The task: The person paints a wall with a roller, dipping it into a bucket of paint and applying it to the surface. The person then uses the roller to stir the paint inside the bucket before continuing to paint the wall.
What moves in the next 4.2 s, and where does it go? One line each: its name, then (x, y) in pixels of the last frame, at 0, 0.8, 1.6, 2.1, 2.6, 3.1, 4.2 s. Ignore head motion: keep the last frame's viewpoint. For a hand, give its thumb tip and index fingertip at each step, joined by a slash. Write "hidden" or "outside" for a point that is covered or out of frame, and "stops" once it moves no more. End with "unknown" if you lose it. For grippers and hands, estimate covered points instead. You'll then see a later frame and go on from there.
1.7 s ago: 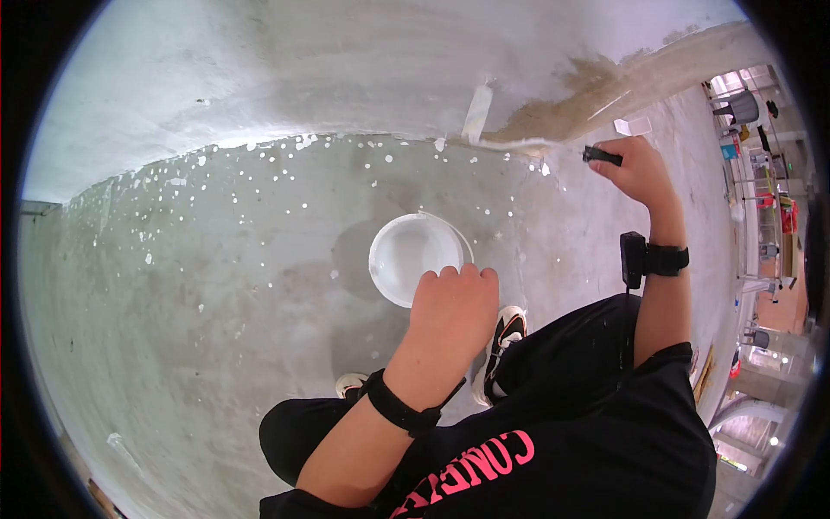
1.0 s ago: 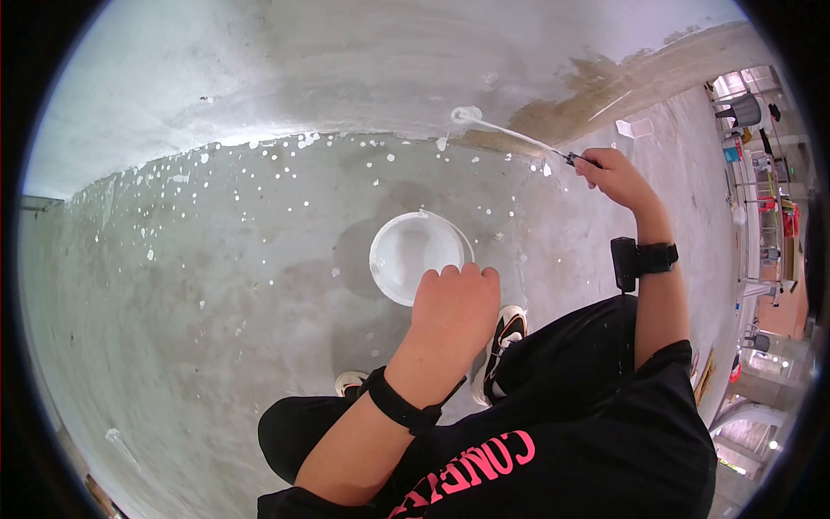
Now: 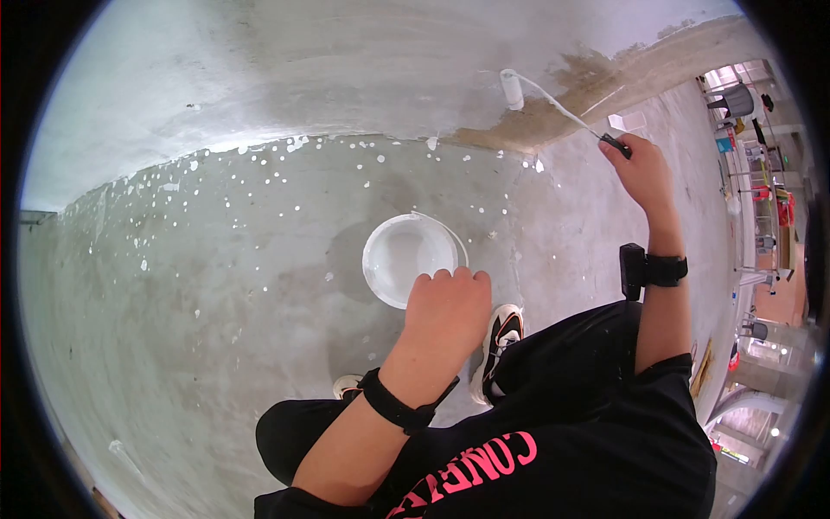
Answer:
paint roller with black handle: (562, 109) (465, 98) (634, 124) (610, 204) (566, 238) (535, 197) (476, 165)
left hand: (481, 305)/(469, 293) (477, 300)/(464, 289) (462, 286)/(457, 273) (612, 252)/(625, 273) (579, 280)/(585, 304) (537, 256)/(532, 263) (485, 178)/(474, 187)
right hand: (604, 145)/(617, 153) (515, 128)/(531, 137) (655, 188)/(656, 208) (615, 264)/(594, 262) (562, 326)/(577, 306) (525, 363)/(533, 361) (580, 346)/(583, 345)

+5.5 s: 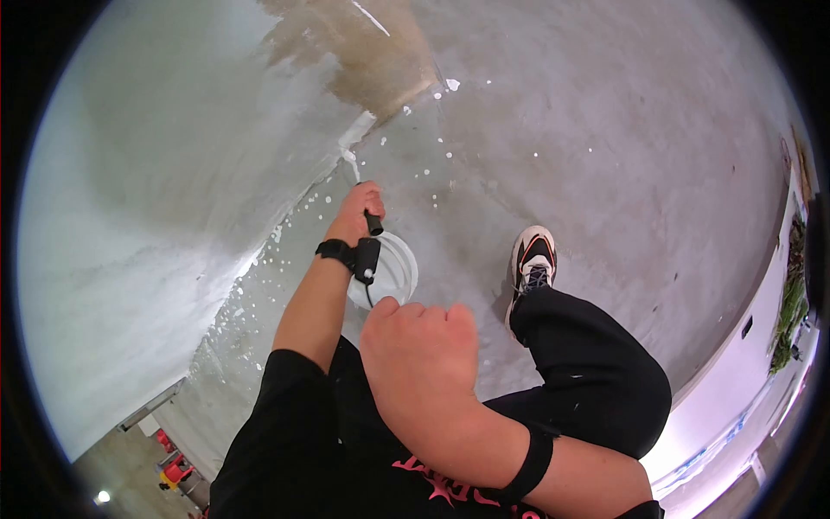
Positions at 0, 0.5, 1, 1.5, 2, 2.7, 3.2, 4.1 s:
paint roller with black handle: (355, 169) (365, 165) (362, 161) (340, 167) (336, 213) (398, 211) (344, 267) (398, 254)
white paint bucket: (386, 270) (386, 270) (386, 270) (386, 270) (386, 270) (373, 272) (361, 269) (367, 267)
left hand: (378, 186)/(362, 195) (387, 180)/(372, 189) (383, 170)/(370, 177) (340, 172)/(329, 179) (369, 243)/(374, 257) (368, 256)/(372, 264) (337, 290)/(338, 285) (350, 301)/(356, 297)
right hand: (400, 340)/(398, 338) (385, 354)/(382, 360) (360, 362)/(358, 365) (363, 408)/(360, 411) (448, 328)/(467, 324) (458, 260)/(481, 244) (389, 272)/(397, 254) (448, 254)/(460, 245)

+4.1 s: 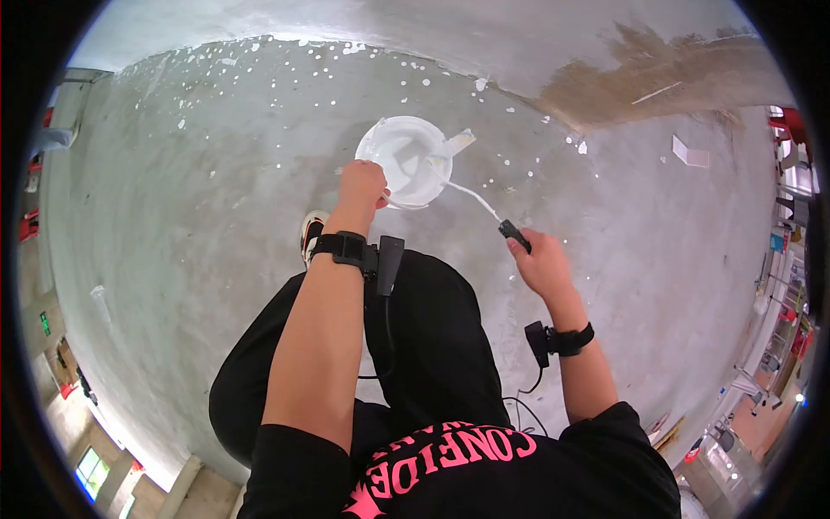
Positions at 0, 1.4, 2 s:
paint roller with black handle: (475, 195) (506, 168) (456, 133)
right hand: (513, 242)/(521, 245) (566, 194)/(563, 180) (510, 164)/(507, 145)

